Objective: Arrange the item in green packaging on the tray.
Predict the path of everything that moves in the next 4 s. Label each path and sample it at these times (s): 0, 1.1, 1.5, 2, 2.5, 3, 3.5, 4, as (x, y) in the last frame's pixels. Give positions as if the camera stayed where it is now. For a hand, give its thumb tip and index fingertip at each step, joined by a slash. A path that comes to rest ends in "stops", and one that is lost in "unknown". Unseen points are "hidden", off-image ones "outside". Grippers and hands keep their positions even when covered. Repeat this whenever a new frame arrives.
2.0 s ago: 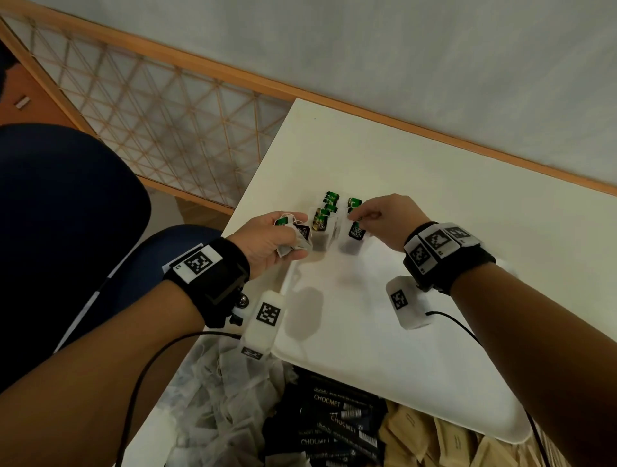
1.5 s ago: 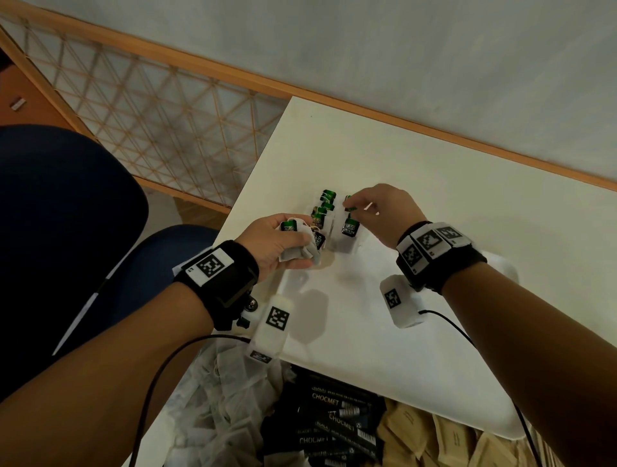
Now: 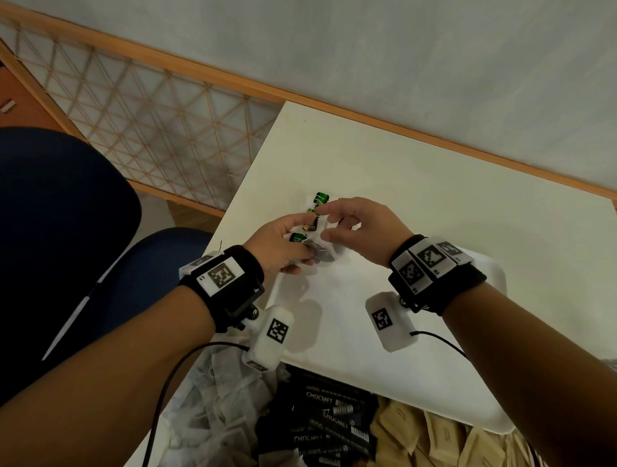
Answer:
green-tagged tea bag: (325, 245) (307, 240) (311, 236) (311, 236) (311, 236) (311, 236) (312, 231) (308, 235)
green-tagged tea bag: (300, 243) (267, 212) (292, 222) (310, 251) (334, 253) (339, 240) (340, 236) (338, 241)
left hand: (318, 250)/(318, 216) (274, 220)/(272, 201) (292, 223)/(296, 211) (323, 251)/(321, 233) (305, 247)/(290, 220) (315, 250)/(293, 218) (311, 244)/(304, 215) (277, 401)/(280, 389)
right hand: (321, 230)/(313, 212) (315, 232)/(313, 229) (313, 202)/(311, 209) (323, 237)/(322, 233) (339, 244)/(342, 244) (332, 254)/(362, 222) (332, 248)/(352, 222) (320, 409)/(311, 399)

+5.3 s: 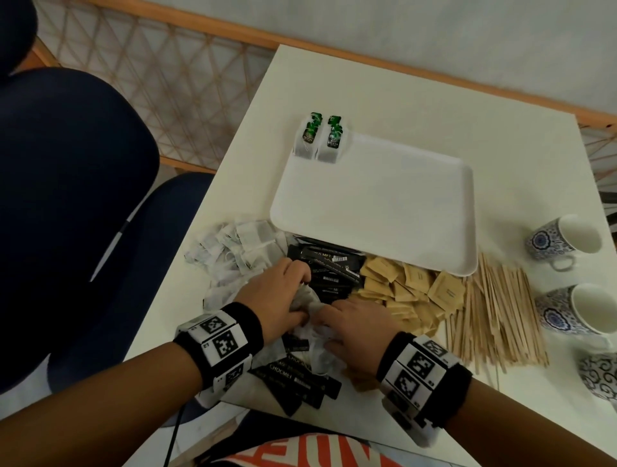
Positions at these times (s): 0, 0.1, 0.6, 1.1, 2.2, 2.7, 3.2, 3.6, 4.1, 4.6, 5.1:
bunch of white tea bags: (307, 308) (308, 309) (309, 285) (315, 217) (297, 182) (289, 167) (282, 158) (287, 160) (302, 164) (305, 168) (289, 160)
green-tagged tea bag: hidden hidden hidden hidden (351, 247) (345, 165) (310, 152) (306, 143) (304, 134) stops
green-tagged tea bag: hidden hidden hidden hidden hidden hidden hidden hidden (309, 159) (321, 143) (330, 148)
left hand: (309, 315)/(309, 282) (311, 317)/(310, 289) (301, 281)/(299, 266) (314, 212)/(325, 212) (299, 179)/(302, 164) (290, 163)/(292, 148) (281, 156)/(284, 141) (288, 158)/(290, 147) (309, 157)/(304, 156) (309, 167)/(309, 159) (291, 154)/(288, 151)
right hand: (324, 336)/(311, 314) (324, 334)/(314, 320) (332, 299)/(331, 284) (316, 231)/(313, 222) (337, 243)/(333, 232) (343, 165)/(347, 162) (317, 140)/(309, 143) (309, 129)/(300, 129) (308, 141)/(309, 143) (327, 132)/(323, 130) (335, 133)/(334, 138)

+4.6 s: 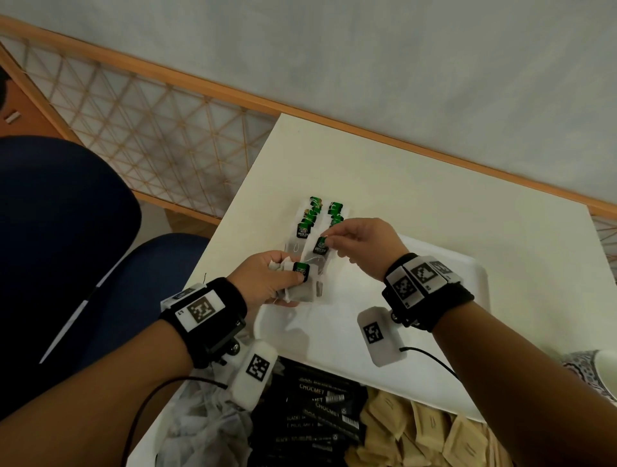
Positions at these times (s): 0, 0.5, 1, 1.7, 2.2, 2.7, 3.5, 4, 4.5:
bunch of white tea bags: (299, 280) (280, 269) (294, 273) (275, 272) (282, 271) (277, 270) (243, 244) (257, 247) (266, 252)
green-tagged tea bag: hidden hidden (301, 267) (326, 254) (328, 250) hidden hidden hidden hidden
green-tagged tea bag: hidden hidden hidden hidden hidden (305, 261) (297, 261) (299, 243) hidden
green-tagged tea bag: hidden hidden hidden hidden hidden hidden (259, 246) (270, 250) (287, 249)
left hand: (304, 276)/(304, 267) (284, 260)/(280, 256) (298, 264)/(294, 262) (277, 262)/(279, 253) (284, 263)/(288, 253) (288, 265)/(290, 251) (252, 244)/(249, 220) (263, 243)/(262, 225) (276, 243)/(279, 227)
right hand: (327, 238)/(323, 238) (336, 230)/(334, 233) (325, 227)/(323, 223) (333, 244)/(328, 243) (333, 227)/(328, 222) (312, 260)/(315, 252) (302, 245)/(295, 245) (304, 229)/(296, 223) (296, 256)/(284, 241)

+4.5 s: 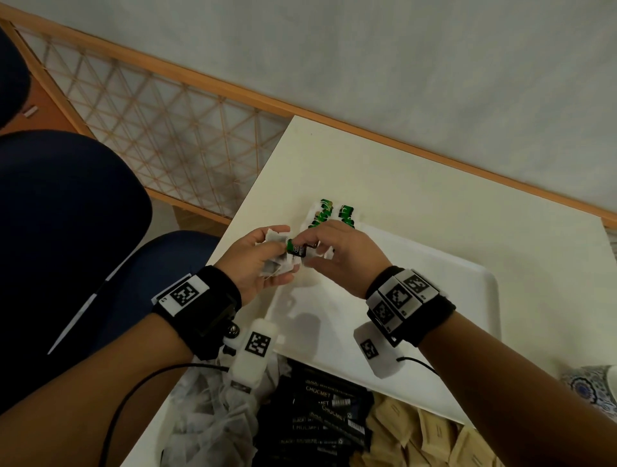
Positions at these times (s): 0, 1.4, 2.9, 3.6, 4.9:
bunch of white tea bags: (277, 253) (268, 268) (303, 286) (273, 258) (262, 241)
green-tagged tea bag: (298, 250) (335, 261) (333, 267) stops
left hand: (287, 245)/(291, 229) (273, 253)/(279, 248) (304, 281)/(315, 268) (278, 255)/(279, 238) (267, 235)/(269, 228)
right hand: (307, 258)/(296, 242) (338, 254)/(330, 252) (310, 242)/(310, 239) (309, 238)/(309, 240) (316, 246)/(308, 245)

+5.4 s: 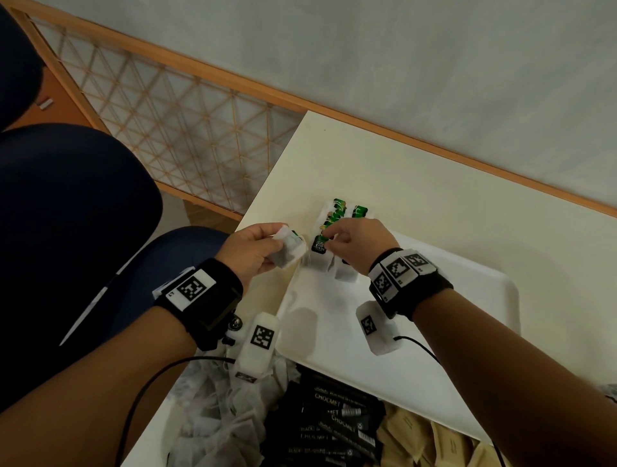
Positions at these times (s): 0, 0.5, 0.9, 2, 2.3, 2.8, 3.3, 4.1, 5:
green-tagged tea bag: (287, 246) (311, 257) (317, 267) (318, 257) stops
bunch of white tea bags: hidden hidden hidden hidden hidden hidden (241, 422) (243, 460) (242, 464)
left hand: (282, 242)/(288, 226) (306, 261)/(324, 247) (286, 250)/(298, 239) (321, 269)/(307, 238) (322, 262)/(310, 233) (311, 256)/(300, 232) (220, 395)/(220, 390) outside/(248, 426) outside/(250, 454)
right hand: (329, 238)/(321, 232) (322, 247)/(313, 242) (319, 257)/(307, 253) (340, 275)/(367, 287) (346, 276)/(370, 254) (366, 280)/(373, 248) (296, 398)/(284, 392) outside outside

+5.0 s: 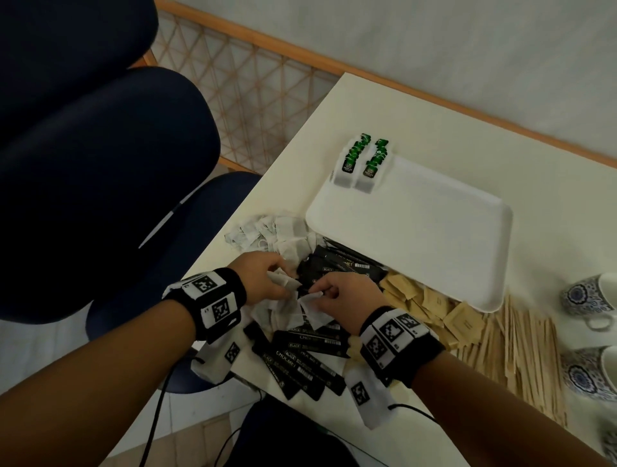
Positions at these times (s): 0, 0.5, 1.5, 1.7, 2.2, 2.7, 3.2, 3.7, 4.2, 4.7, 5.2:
bunch of white tea bags: (282, 283) (281, 276) (319, 212) (316, 202) (315, 185) (316, 171) (328, 173) (325, 173) (309, 165) (309, 169) (327, 174)
green-tagged tea bag: (314, 309) (341, 280) (344, 225) (345, 212) (364, 187) (363, 183) (366, 180) hidden hidden hidden hidden
left hand: (289, 292)/(288, 277) (278, 266)/(282, 251) (337, 223)/(342, 197) (333, 207)/(335, 187) (323, 188)/(323, 170) (323, 170)/(322, 155) (331, 170)/(334, 156) (334, 169)/(338, 157) (320, 155)/(323, 148) (320, 161)/(322, 153) (338, 165)/(343, 154)
right hand: (315, 298)/(310, 294) (342, 273)/(339, 265) (349, 210)/(351, 192) (356, 203)/(354, 196) (379, 179)/(373, 178) (371, 174)/(365, 173) (373, 170)/(370, 171) (355, 177)/(348, 169) (346, 175)/(341, 175) (348, 162)/(344, 161) (341, 175)/(345, 153)

